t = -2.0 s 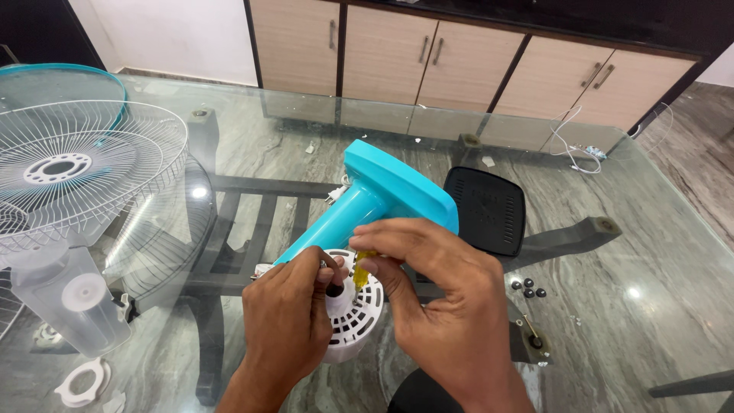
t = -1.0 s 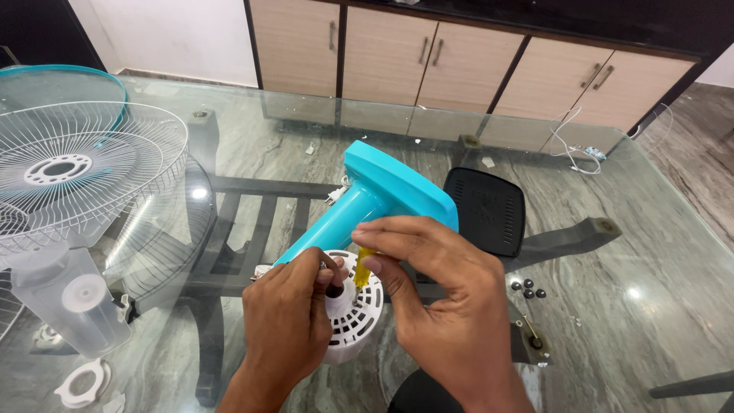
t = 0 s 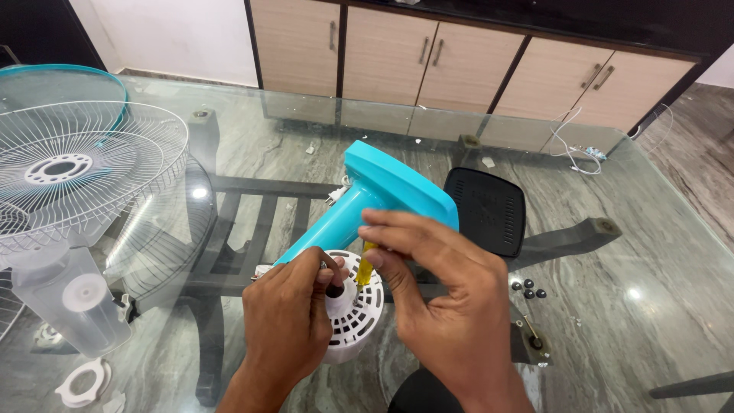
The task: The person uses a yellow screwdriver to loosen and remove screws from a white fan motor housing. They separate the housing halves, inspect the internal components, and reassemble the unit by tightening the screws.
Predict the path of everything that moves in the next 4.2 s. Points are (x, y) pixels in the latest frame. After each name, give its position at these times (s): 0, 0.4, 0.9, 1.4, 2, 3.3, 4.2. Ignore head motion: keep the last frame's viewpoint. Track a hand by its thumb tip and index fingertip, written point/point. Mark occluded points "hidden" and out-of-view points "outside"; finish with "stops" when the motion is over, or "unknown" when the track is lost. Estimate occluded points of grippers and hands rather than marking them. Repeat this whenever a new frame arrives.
yellow screwdriver: (366, 266) (366, 263) (363, 268) (363, 266) (393, 256) hidden hidden
left hand: (326, 270)/(332, 275) (327, 271)/(332, 274) (325, 271)/(332, 274) (326, 272)/(333, 273) (326, 276)/(335, 273) (337, 263)/(339, 270) (344, 264)/(338, 271)
right hand: (365, 258)/(366, 229) (361, 262)/(363, 231) (362, 264)/(359, 234) (365, 263)/(362, 232) (403, 237)/(392, 201) (355, 301)/(365, 291) (355, 300)/(359, 294)

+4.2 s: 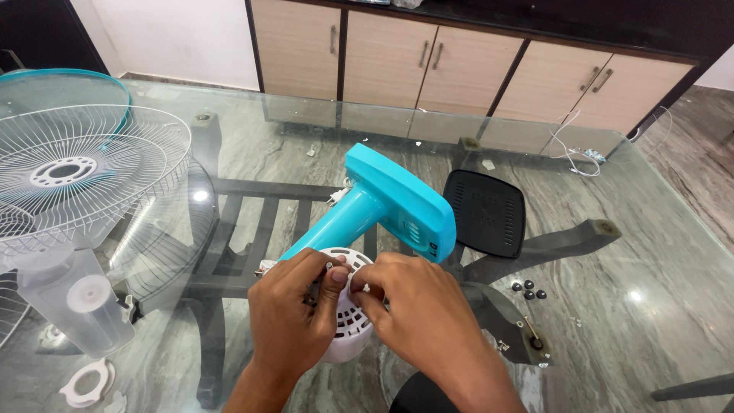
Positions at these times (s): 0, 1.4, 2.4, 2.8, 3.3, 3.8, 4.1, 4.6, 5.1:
yellow screwdriver: hidden hidden (378, 295) (547, 266) (614, 374) (574, 387) (537, 366) (532, 359) (509, 356)
small metal screw: hidden hidden hidden (483, 246) (573, 351) (542, 363) (513, 350) (507, 344) hidden
left hand: (346, 264)/(340, 270) (343, 263)/(340, 267) (338, 260)/(336, 269) (336, 258)/(339, 267) (335, 253)/(339, 261) (334, 249)/(337, 265) (331, 250)/(335, 265) (323, 249)/(337, 260) (262, 284)/(287, 237)
right hand: (357, 299)/(360, 293) (358, 296)/(363, 296) (354, 310)/(358, 289) (488, 260)/(491, 250) (583, 353)/(578, 350) (550, 371)/(547, 361) (522, 356)/(519, 348) (513, 356)/(515, 344) (479, 338)/(480, 320)

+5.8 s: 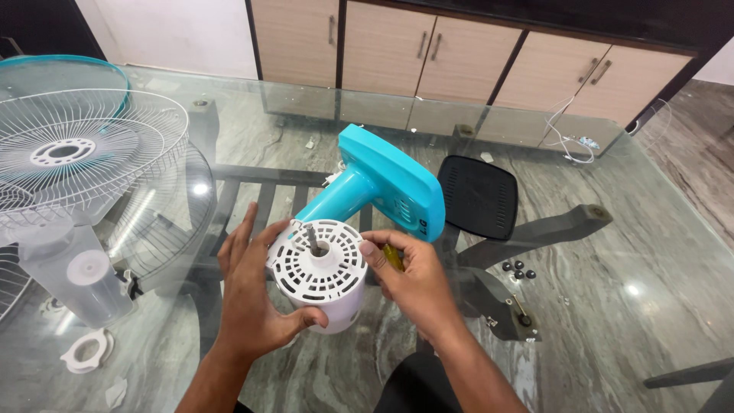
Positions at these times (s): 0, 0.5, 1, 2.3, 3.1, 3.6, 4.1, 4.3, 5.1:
yellow screwdriver: (393, 257) (405, 274) (409, 277) (335, 210) (321, 212) (313, 214) (357, 208) hidden hidden
white fan motor housing: (321, 274) (328, 274) (330, 273) (335, 278) (341, 286) (333, 284) (335, 278) (343, 278) (358, 265)
turquoise fan stand: (368, 184) (368, 184) (368, 184) (368, 184) (368, 184) (368, 184) (368, 184) (362, 190) (353, 199)
left hand: (333, 325)/(279, 223) (345, 322)/(272, 223) (343, 321)/(297, 231) (343, 329)/(304, 233) (344, 340)/(308, 235) (331, 344)/(303, 236) (327, 314)/(300, 254) (333, 303)/(307, 264) (349, 310)/(331, 301)
right hand: (363, 247)/(357, 243) (370, 262)/(371, 252) (376, 264)/(374, 255) (305, 245)/(294, 230) (324, 285)/(312, 248) (284, 245)/(289, 241) (315, 216)/(317, 213) (336, 314)/(338, 250) (401, 284)/(379, 267)

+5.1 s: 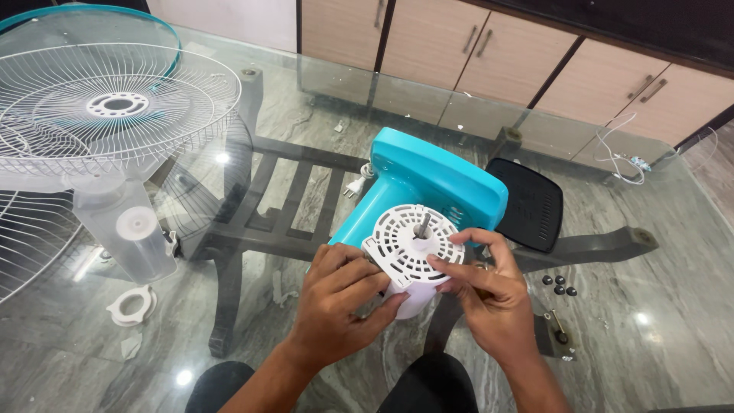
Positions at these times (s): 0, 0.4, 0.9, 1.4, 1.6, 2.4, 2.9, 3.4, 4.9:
yellow screwdriver: hidden hidden (489, 306) (481, 302) (479, 301) (475, 303) (468, 306) (444, 275) hidden
white fan motor housing: (414, 256) (415, 260) (419, 264) (418, 262) (416, 262) (414, 264) (420, 256) (436, 254) (423, 263)
left hand: (403, 299)/(389, 288) (397, 302)/(387, 290) (389, 311)/(387, 294) (389, 312)/(388, 299) (389, 313)/(389, 302) (389, 308)/(382, 300) (404, 307)/(392, 290) (411, 300)/(385, 244) (423, 306)/(388, 250)
right hand: (450, 280)/(435, 260) (443, 287)/(434, 270) (449, 299)/(470, 258) (447, 290)/(465, 252) (448, 291)/(466, 252) (441, 297)/(461, 254) (395, 335)/(420, 280) (398, 292)/(419, 262) (423, 265)/(406, 235)

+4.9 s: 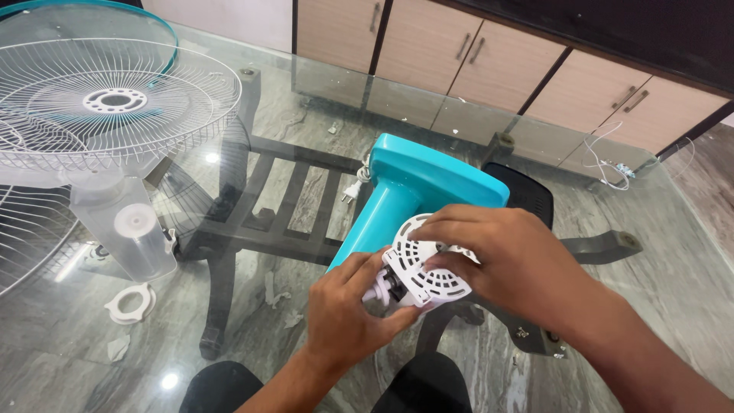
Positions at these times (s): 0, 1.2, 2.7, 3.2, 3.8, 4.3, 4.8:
yellow screwdriver: hidden (509, 198) (477, 182) (412, 209) (503, 244) (487, 245) (488, 244)
white fan motor housing: (427, 264) (419, 278) (444, 281) (437, 267) (429, 258) (432, 263) (433, 264)
left hand: (425, 306)/(391, 250) (419, 304)/(388, 260) (418, 312)/(390, 261) (424, 307)/(386, 251) (433, 320)/(388, 239) (429, 312)/(393, 248) (430, 311)/(391, 251)
right hand: (428, 265)/(412, 235) (448, 317)/(393, 258) (439, 314)/(395, 255) (405, 262)/(385, 217) (458, 262)/(462, 244) stops

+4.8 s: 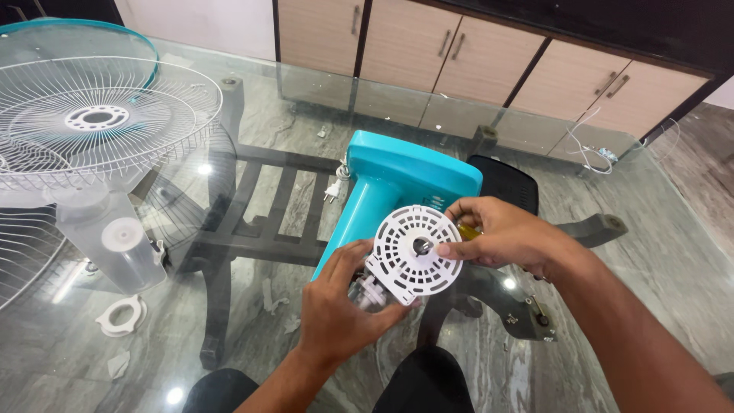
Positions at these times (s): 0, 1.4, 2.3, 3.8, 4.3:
yellow screwdriver: (468, 232) (430, 222) (465, 223) (513, 237) (491, 246)
white fan motor housing: (415, 255) (436, 283) (424, 273) (431, 272) (443, 287)
left hand: (415, 301)/(373, 245) (421, 333)/(404, 245) (420, 323)/(386, 241) (447, 339)/(374, 239) (418, 276)/(405, 246)
right hand: (434, 251)/(441, 233) (418, 270)/(424, 245) (433, 270)/(444, 241) (472, 248)/(471, 208) (453, 260)/(452, 242)

